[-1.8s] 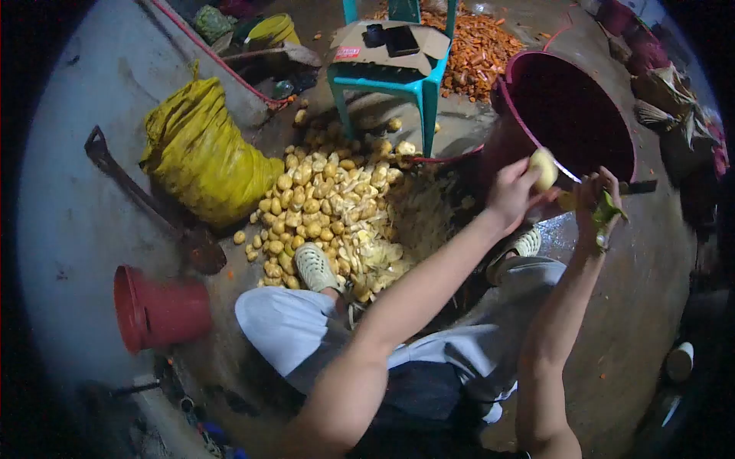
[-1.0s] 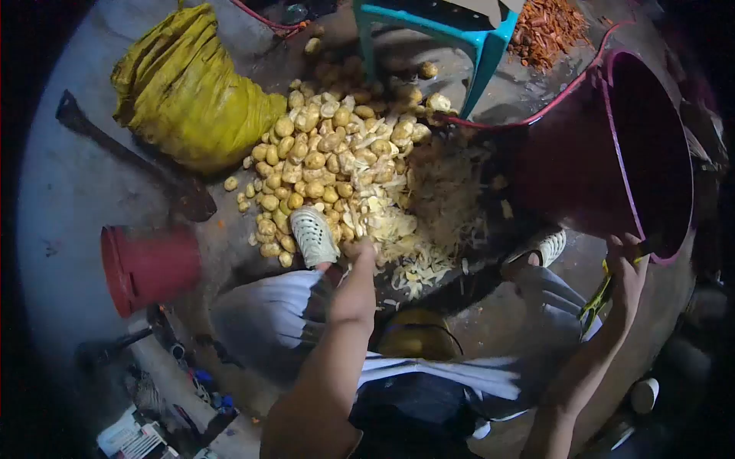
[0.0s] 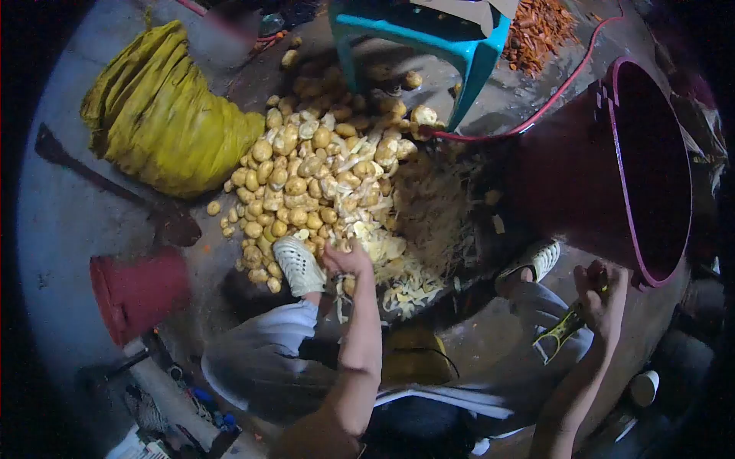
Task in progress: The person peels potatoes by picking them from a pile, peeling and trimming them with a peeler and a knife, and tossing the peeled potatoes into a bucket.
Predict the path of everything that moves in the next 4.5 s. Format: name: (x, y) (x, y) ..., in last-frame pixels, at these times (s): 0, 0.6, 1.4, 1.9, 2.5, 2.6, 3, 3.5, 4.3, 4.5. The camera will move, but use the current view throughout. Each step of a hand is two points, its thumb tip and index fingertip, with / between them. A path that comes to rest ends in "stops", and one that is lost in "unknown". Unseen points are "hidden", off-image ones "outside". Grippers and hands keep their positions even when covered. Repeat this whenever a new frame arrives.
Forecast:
large oblong potato: (388, 146) (389, 139) (446, 195) (458, 302) (427, 320) (421, 315) (438, 319) (407, 340) (438, 338) (444, 348)
green-handled knife: (602, 279) (590, 293) (539, 277) (481, 312) (497, 269) (493, 293) (476, 297) (477, 332) (466, 332) (465, 331)
green perforated Y-peeler: (559, 333) (558, 343) (515, 344) (479, 352) (451, 335) (451, 355) (454, 354) (455, 379) (427, 377) (431, 374)
left hand: (347, 236)/(335, 242) (392, 159)/(392, 136) (447, 207)/(429, 177) (460, 351)/(461, 309) (439, 368)/(415, 327) (432, 364)/(407, 322) (441, 373)/(427, 328) (428, 403)/(408, 314) (430, 397)/(426, 327) (428, 413)/(424, 339)
right hand: (584, 278)/(599, 271) (574, 295)/(584, 300) (537, 296)/(548, 279) (496, 323)/(500, 309) (481, 301)/(501, 290) (470, 320)/(491, 307) (455, 329)/(472, 310) (461, 357)/(475, 338) (454, 352)/(467, 335) (452, 347)/(466, 327)

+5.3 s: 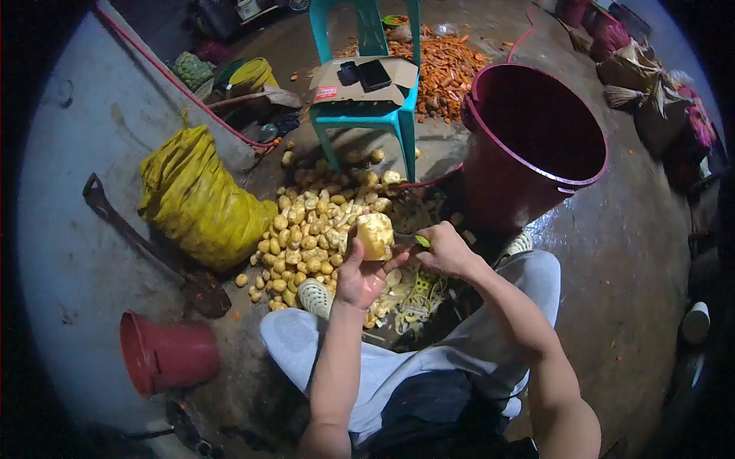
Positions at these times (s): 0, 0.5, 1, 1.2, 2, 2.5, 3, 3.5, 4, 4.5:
large oblong potato: (374, 236) (382, 236) (383, 238) (388, 241) (385, 239) (373, 237) (390, 244) (373, 238) (369, 236) (374, 241)
green-handled knife: (413, 240) (407, 253) (401, 256) (407, 238) (404, 235) (390, 252) (405, 227) (394, 255) (405, 231) (405, 236)
left hand: (352, 241)/(371, 219) (391, 256)/(374, 223) (395, 257)/(372, 224) (402, 262)/(381, 224) (399, 259)/(374, 223) (388, 256)/(357, 221) (400, 266)/(376, 226) (388, 261)/(355, 221) (381, 259)/(357, 218) (386, 260)/(365, 219)
right hand: (418, 256)/(423, 247) (414, 260)/(419, 249) (404, 262)/(414, 249) (407, 253)/(416, 247) (407, 254)/(418, 247) (403, 262)/(407, 252) (407, 244)/(417, 237) (400, 260)/(409, 250) (400, 252)/(414, 247) (404, 259)/(413, 254)

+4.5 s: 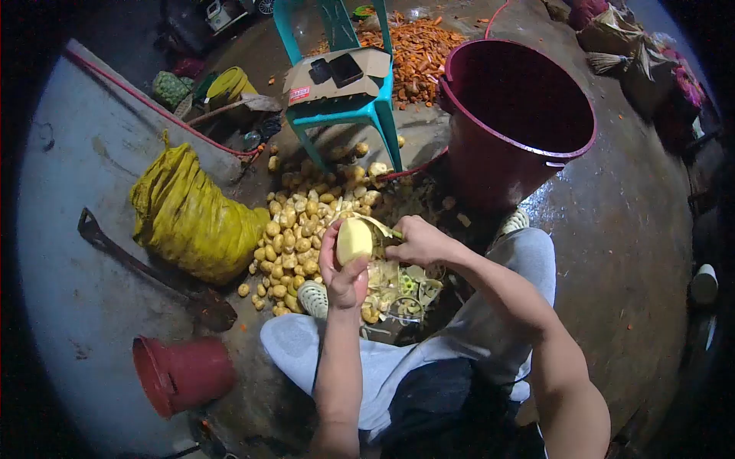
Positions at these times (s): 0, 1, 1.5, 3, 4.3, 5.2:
green-handled knife: (388, 232) (386, 231) (387, 231) (387, 224) (384, 229) (377, 260)
left hand: (367, 261)/(343, 220) (365, 264)/(344, 223) (375, 267)/(350, 221) (379, 267)/(345, 225) (357, 269)/(329, 225) (354, 270)/(333, 227)
right hand: (389, 256)/(399, 249) (386, 252)/(400, 250) (389, 250)/(395, 241) (387, 241)/(402, 232) (384, 255)/(395, 247) (380, 264)/(389, 251)

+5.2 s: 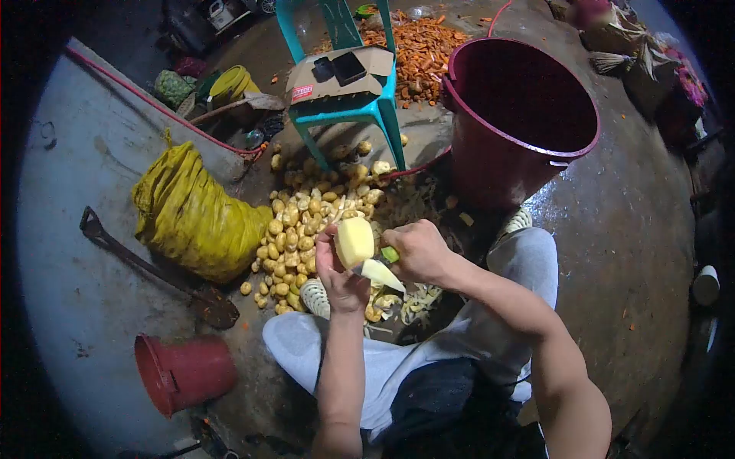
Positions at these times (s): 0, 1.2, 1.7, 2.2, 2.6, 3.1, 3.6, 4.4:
large oblong potato: (354, 242) (359, 243) (393, 248) (398, 243) (392, 256) (383, 247) (386, 246) (375, 245)
green-handled knife: (380, 258) (430, 169) (430, 167) (401, 182) (419, 160) (411, 163) (406, 174) (418, 156)
green perforated Y-peeler: hidden (421, 224) (409, 225) (409, 236) (415, 213) (406, 220) (401, 231) (410, 208)
left hand: (357, 268)/(336, 225) (351, 263)/(352, 222) (394, 264)/(386, 224) (399, 261)/(392, 225) (383, 279)/(388, 228) (377, 269)/(376, 222) (385, 269)/(372, 220) (369, 264)/(366, 223)
right hand: (383, 262)/(392, 250) (425, 174)/(435, 178) (413, 176)/(417, 181) (411, 194)/(407, 182) (422, 172)/(417, 165) (414, 175)/(402, 166) (407, 184)/(401, 173) (419, 169)/(419, 167)

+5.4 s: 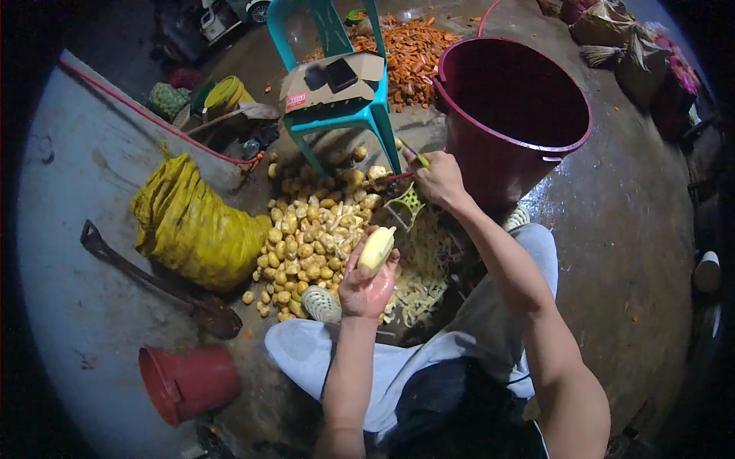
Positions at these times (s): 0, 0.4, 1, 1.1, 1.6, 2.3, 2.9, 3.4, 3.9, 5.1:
large oblong potato: (376, 250) (378, 248) (371, 248) (373, 247) (370, 252) (370, 249) (359, 235) (389, 259) (393, 259) (371, 249)
green-handled knife: (417, 156) (403, 168) (413, 161) (398, 180) (417, 158) (432, 155) (437, 149) (409, 168) (413, 165) (431, 154)
green perforated Y-peeler: (407, 205) (398, 224) (403, 213) (395, 239) (406, 208) (411, 201) (415, 199) (411, 230) (416, 224) (412, 210)
left hand: (365, 274)/(374, 229) (368, 269)/(373, 230) (356, 271)/(365, 224) (374, 268)/(367, 223) (359, 278)/(361, 230) (352, 276)/(369, 233) (336, 253)/(360, 224) (400, 272)/(388, 241) (395, 278)/(391, 244) (357, 265)/(356, 226)
right hand: (415, 173)/(415, 169) (402, 183)/(402, 178) (410, 175)/(411, 173) (399, 192)/(400, 185) (402, 162)/(414, 174) (411, 147)/(422, 172) (416, 139)/(441, 167) (404, 181)/(409, 172) (394, 172)/(418, 179) (405, 151)/(427, 174)

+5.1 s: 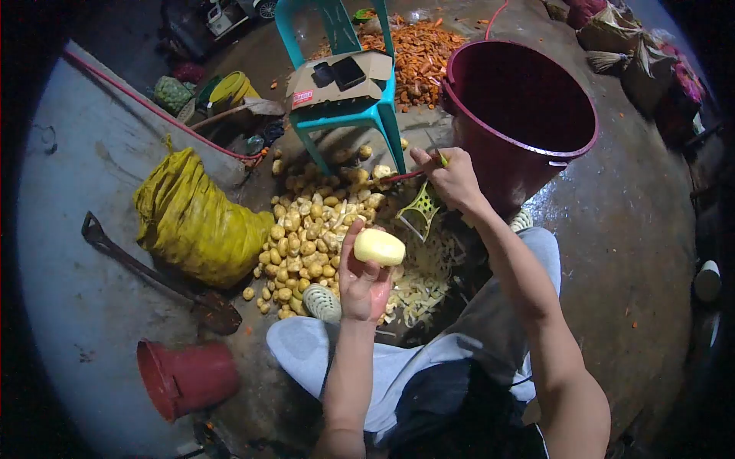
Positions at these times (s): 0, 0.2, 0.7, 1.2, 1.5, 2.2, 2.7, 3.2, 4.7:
large oblong potato: (379, 248) (389, 251) (394, 250) (375, 238) (371, 236) (488, 88) hidden hidden hidden
green-handled knife: (440, 155) (424, 167) (446, 151) (456, 147) (465, 145) (573, 147) (578, 192) (506, 211) (470, 225)
green perforated Y-peeler: (419, 210) (417, 230) (424, 205) (430, 198) (438, 197) (549, 177) (561, 240) (505, 258) (473, 265)
left hand: (364, 264)/(363, 225) (388, 266)/(375, 231) (374, 264)/(388, 237) (350, 246)/(384, 230) (348, 246)/(379, 230) (476, 123)/(483, 124) (418, 278)/(418, 278) (413, 313)/(414, 314) (368, 294)/(360, 295)
right hand: (415, 151)/(436, 175) (401, 165)/(425, 184) (411, 150)/(421, 168) (428, 138)/(452, 166) (438, 136)/(458, 166) (557, 126)/(556, 155) (556, 188)/(559, 208) (488, 216)/(500, 234) (469, 230)/(470, 222)

